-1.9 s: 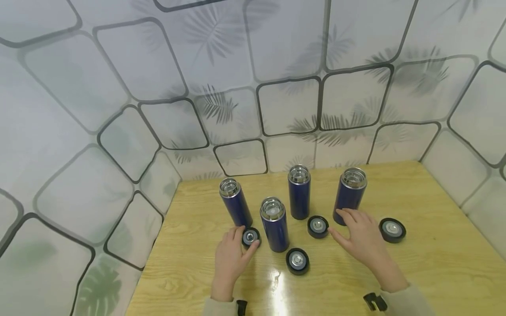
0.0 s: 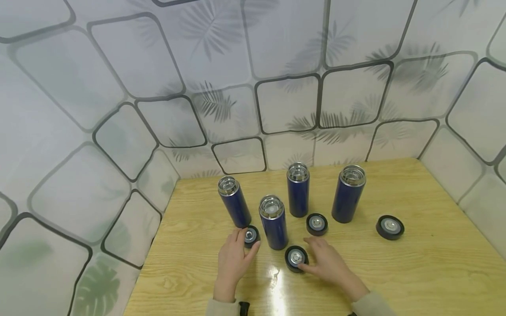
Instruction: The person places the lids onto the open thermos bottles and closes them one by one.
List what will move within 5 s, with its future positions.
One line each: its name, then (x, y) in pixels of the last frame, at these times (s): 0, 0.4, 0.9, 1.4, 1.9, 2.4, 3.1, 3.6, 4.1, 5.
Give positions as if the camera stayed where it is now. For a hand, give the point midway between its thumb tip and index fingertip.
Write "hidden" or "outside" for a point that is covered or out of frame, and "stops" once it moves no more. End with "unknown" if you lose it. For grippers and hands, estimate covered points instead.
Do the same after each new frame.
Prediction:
dark blue thermos lid: (296, 259) (296, 259) (296, 259) (296, 259) (296, 259) (296, 259) (295, 255) (297, 244) (300, 237) (310, 228)
left hand: (253, 235) (252, 235) (252, 234) (253, 234) (252, 235) (253, 235) (254, 236) (254, 236) (258, 233) (267, 227)
right hand: (301, 251) (299, 256) (299, 257) (298, 258) (297, 258) (296, 259) (294, 254) (296, 242) (300, 236) (309, 229)

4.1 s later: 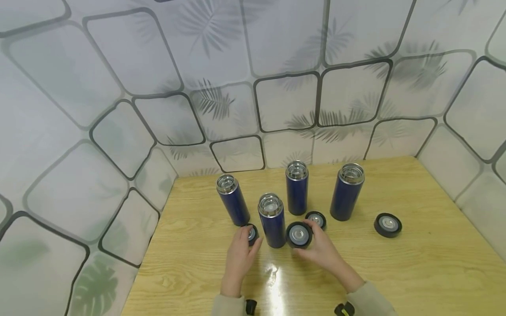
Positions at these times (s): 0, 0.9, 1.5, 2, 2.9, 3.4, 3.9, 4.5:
dark blue thermos lid: (299, 235) (309, 226) (313, 223) (315, 219) (315, 215) (314, 211) (308, 206) (299, 200)
left hand: (257, 231) (266, 225) (271, 222) stops
right hand: (299, 234) (308, 227) (313, 224) (316, 221) (317, 215) (316, 211) (306, 202) (300, 199)

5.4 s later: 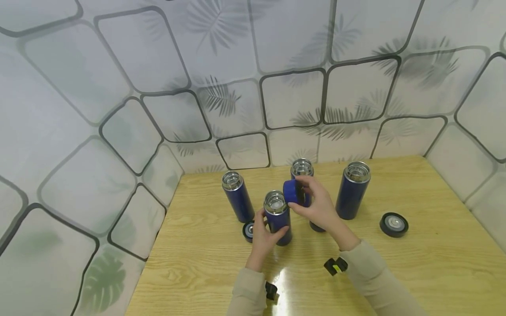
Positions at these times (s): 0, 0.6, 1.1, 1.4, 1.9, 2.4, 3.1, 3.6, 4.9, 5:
dark blue thermos lid: (294, 192) (285, 194) (277, 196) stops
right hand: (292, 191) (281, 191) (274, 194) (272, 195) (272, 197) (276, 193) (277, 193) (278, 191) (272, 196) (272, 196)

